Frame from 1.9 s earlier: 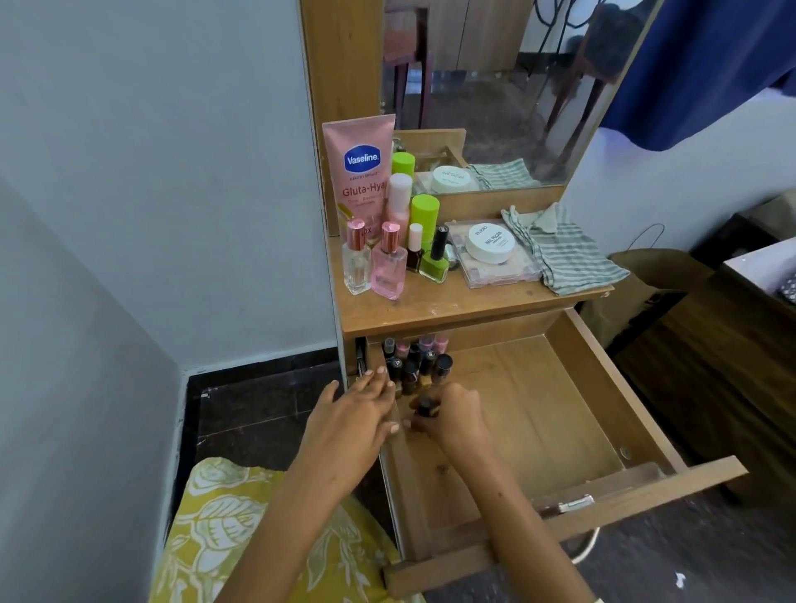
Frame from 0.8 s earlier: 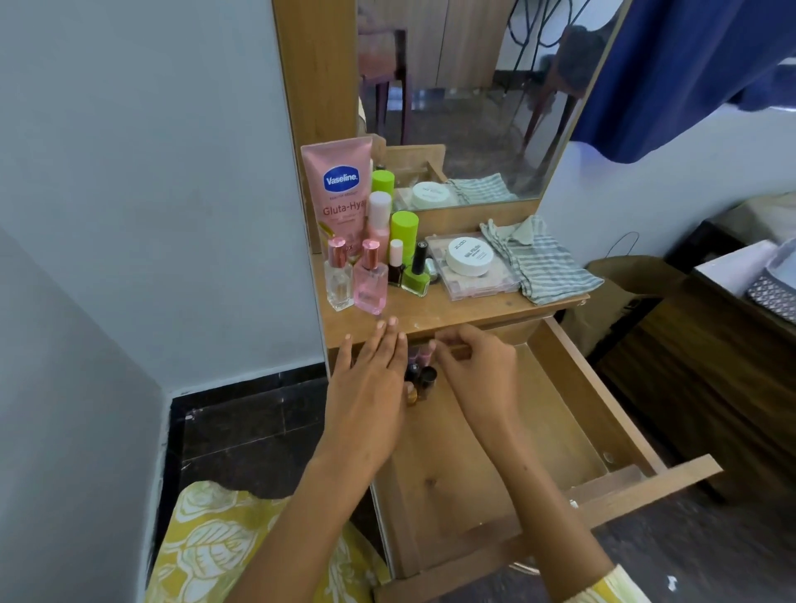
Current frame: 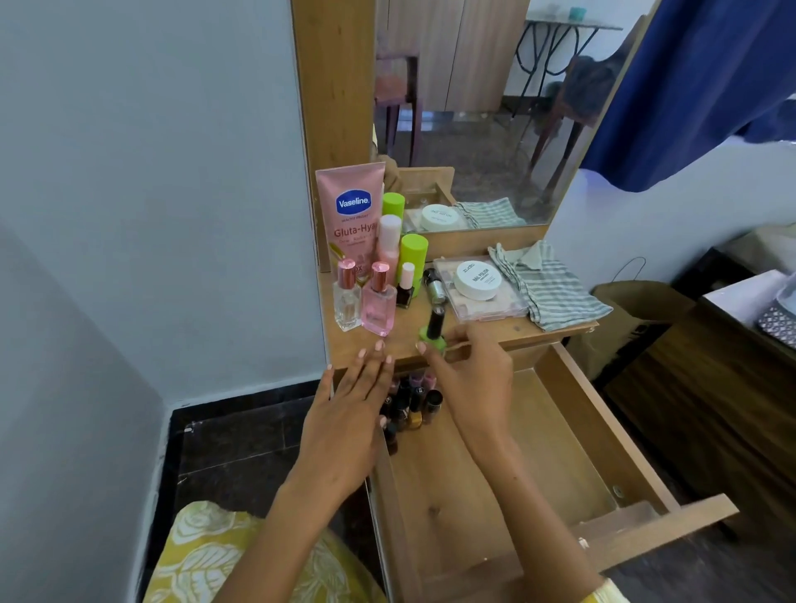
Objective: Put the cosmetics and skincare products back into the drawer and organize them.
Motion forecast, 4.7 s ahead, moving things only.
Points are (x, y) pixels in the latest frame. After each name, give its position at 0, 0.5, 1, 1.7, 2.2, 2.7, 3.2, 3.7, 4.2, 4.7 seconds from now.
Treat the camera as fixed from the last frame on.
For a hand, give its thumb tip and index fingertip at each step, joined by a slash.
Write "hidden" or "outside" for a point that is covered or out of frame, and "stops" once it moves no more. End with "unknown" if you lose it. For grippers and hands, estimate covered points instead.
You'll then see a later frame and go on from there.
green nail polish bottle with black cap: (433, 334) (418, 432) (408, 438) stops
dark nail polish bottle with white cap: (405, 285) (405, 285) (405, 285) (405, 285) (405, 285) (427, 330) (431, 443) (430, 431) (426, 430) (426, 436)
right hand: (422, 343)/(443, 339) (410, 445)/(419, 430) (414, 443)/(412, 435) (438, 342)/(437, 332) (409, 301)/(414, 259) (425, 329)/(436, 310) (431, 443)/(432, 432) (443, 431)/(435, 421) (426, 436)/(428, 427) (430, 450)/(428, 433)

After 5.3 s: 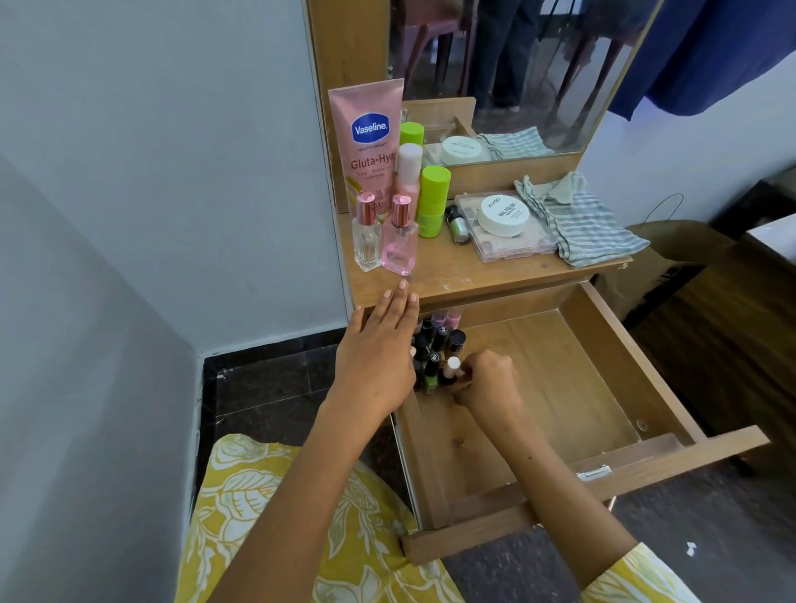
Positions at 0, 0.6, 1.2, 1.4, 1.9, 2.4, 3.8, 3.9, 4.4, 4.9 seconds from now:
silver nail polish bottle with black cap: (456, 225) (457, 222) (456, 270) (474, 310) (467, 380) (470, 372) stops
right hand: (466, 390)/(464, 383) (460, 260)/(460, 229) (457, 277)/(468, 256) (472, 320)/(478, 287) (469, 393)/(463, 376) (472, 378)/(467, 364) (471, 372)/(469, 367) (471, 371)/(469, 367) (471, 377)/(476, 356) (476, 397)/(481, 382)

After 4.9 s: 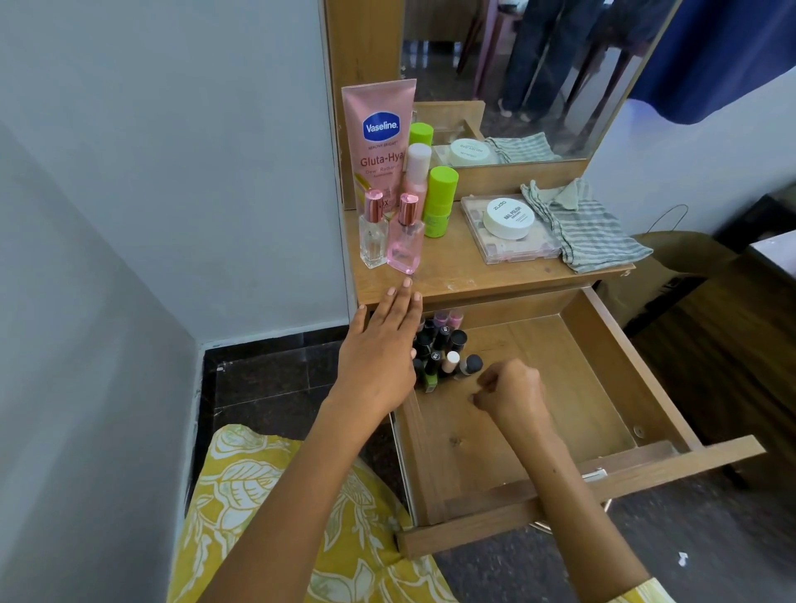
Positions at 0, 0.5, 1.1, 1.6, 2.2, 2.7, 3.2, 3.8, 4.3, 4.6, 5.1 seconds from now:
small grey bottle with narrow black cap: hidden hidden hidden (407, 228) (422, 264) (438, 300) (491, 382) (481, 382) (481, 367) (480, 363) hidden
pink perfume bottle: (404, 239) (404, 239) (404, 239) (447, 234) (449, 224) stops
left hand: (408, 339)/(415, 279) (409, 337)/(416, 277) (410, 319)/(420, 281) (410, 322)/(419, 280) (415, 325)/(423, 287) (412, 326)/(415, 278) (410, 324)/(415, 277) (410, 324)/(415, 278) (409, 324)/(414, 277) (409, 325)/(414, 279) (408, 310)/(412, 282)
right hand: (475, 397)/(481, 383) (463, 412)/(439, 393) (412, 273)/(431, 253) (441, 257)/(456, 253) (405, 238)/(404, 203) (449, 298)/(455, 297) (486, 380)/(492, 375) (477, 380)/(482, 362) (482, 372)/(479, 359) (478, 368)/(477, 352) (475, 343)/(469, 330)

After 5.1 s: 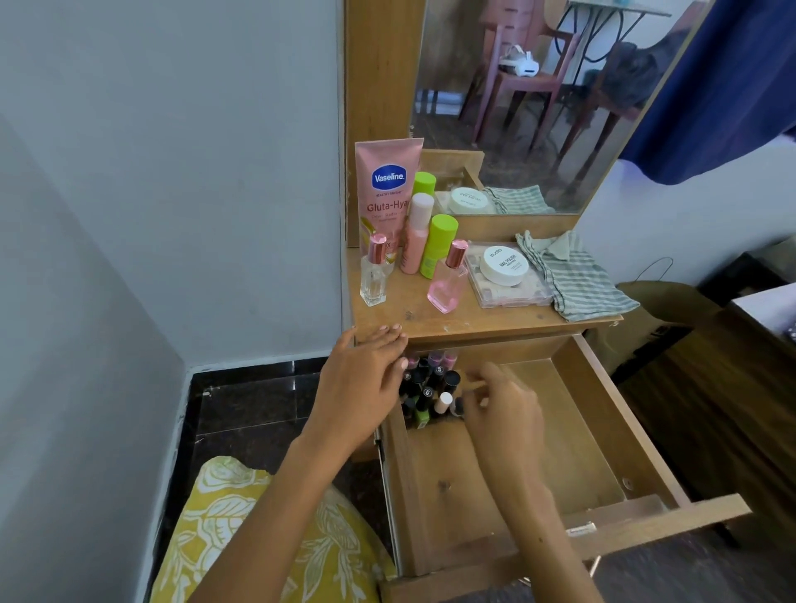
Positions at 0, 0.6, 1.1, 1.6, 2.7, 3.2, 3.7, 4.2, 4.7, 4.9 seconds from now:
pink perfume bottle: (449, 280) (449, 280) (449, 280) (449, 280) (455, 280) (491, 391) (440, 430) (437, 436) (440, 427) (440, 427)
clear perfume bottle with pink cap: (374, 274) (378, 272) (436, 392) (421, 438) stops
lime green cylindrical bottle: (438, 245) (438, 245) (438, 245) (438, 245) (438, 245) (438, 245) (438, 245) (438, 245) (438, 245) (449, 231)
left hand: (405, 350)/(410, 322) (391, 282)/(367, 266) (441, 412)/(431, 377) (384, 395)/(390, 368) (468, 293)/(442, 263) (503, 416)/(482, 351) (415, 381)/(419, 368) (416, 373)/(419, 360) (450, 269)/(461, 219) (449, 259)/(461, 218)
right hand: (469, 386)/(464, 373) (419, 384)/(415, 377) (429, 402)/(441, 376) (414, 448)/(416, 427) (460, 396)/(463, 380) (462, 404)/(481, 402) (443, 429)/(447, 420) (438, 455)/(439, 442) (465, 361)/(461, 355) (464, 354)/(459, 351)

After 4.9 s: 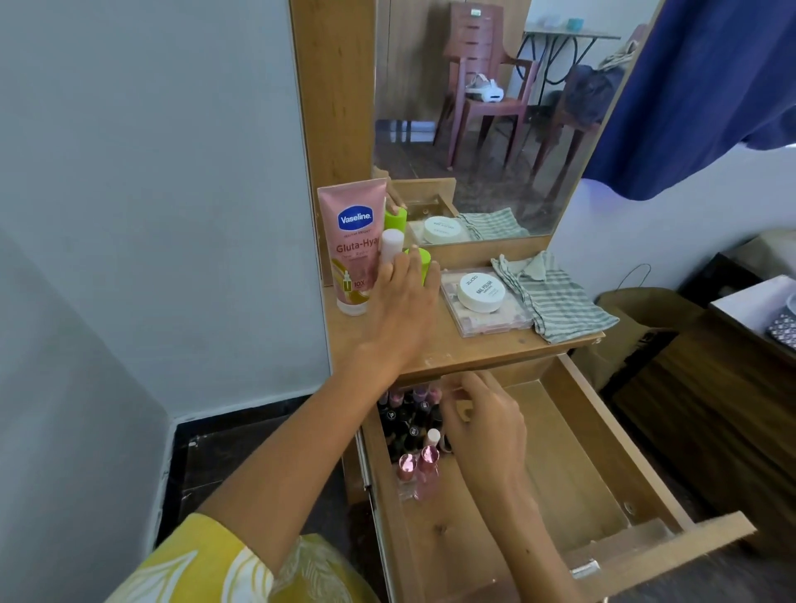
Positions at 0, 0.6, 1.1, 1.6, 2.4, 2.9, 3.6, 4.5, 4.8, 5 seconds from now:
lime green cylindrical bottle: (420, 265) (449, 352) (477, 458) (453, 469) stops
slim pink bottle with white cap: (392, 249) (392, 249) (392, 249) (392, 249) (413, 267) (430, 282) (513, 423) (482, 444) (483, 454) (483, 454)
left hand: (424, 292)/(431, 251) (454, 371)/(462, 331) (423, 401)/(417, 361) (414, 402)/(411, 377) (387, 273)/(406, 215) (427, 313)/(437, 295) (440, 382)/(425, 330) (425, 396)/(419, 344) stops
right hand: (446, 389)/(441, 386) (442, 395)/(472, 352) (463, 461)/(487, 463) (449, 497)/(460, 459) (446, 399)/(445, 407) (449, 380)/(463, 353) (513, 417)/(520, 401) (496, 429)/(484, 416) (511, 418)/(500, 399) (496, 365)/(489, 363)

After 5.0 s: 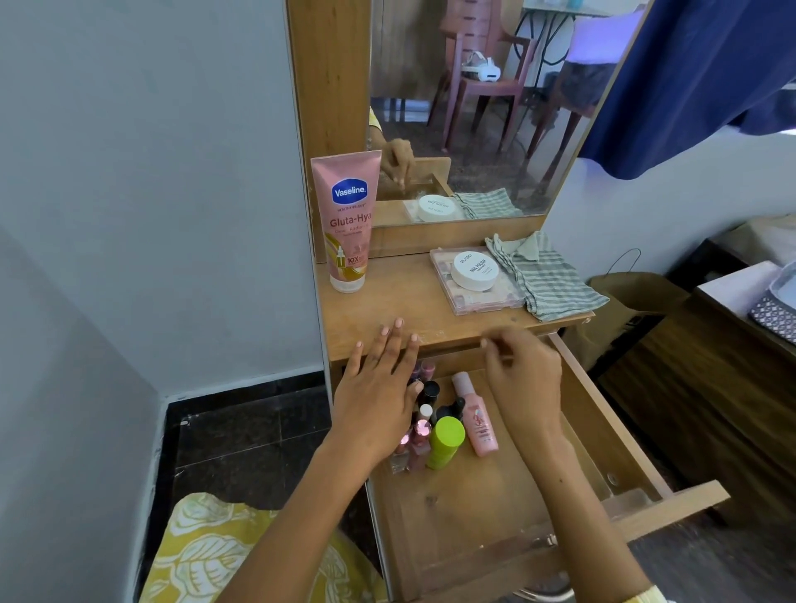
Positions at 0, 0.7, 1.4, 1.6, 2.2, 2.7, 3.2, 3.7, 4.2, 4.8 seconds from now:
round white jar: (475, 270) (475, 270) (475, 270) (475, 270) (475, 270) (475, 270) (393, 298) (433, 333) (547, 477) (557, 479)
clear flat plastic box: (478, 283) (478, 283) (469, 303) (470, 311) (524, 409) (512, 393) (530, 403) stops
left hand: (416, 371)/(413, 320) (416, 371)/(413, 320) (415, 371)/(412, 320) (415, 370)/(413, 320) (416, 371)/(412, 321) (417, 371)/(412, 321) (417, 372)/(412, 320) (406, 380)/(400, 328) (406, 380)/(398, 328) (373, 314)/(367, 259)
right hand: (488, 342)/(481, 339) (448, 298)/(443, 274) (437, 327)/(481, 314) (438, 335)/(493, 316) (507, 421)/(549, 408) (492, 423)/(527, 391) (429, 331)/(406, 301) (411, 338)/(443, 333) (527, 460)/(550, 448) (385, 353)/(381, 327)

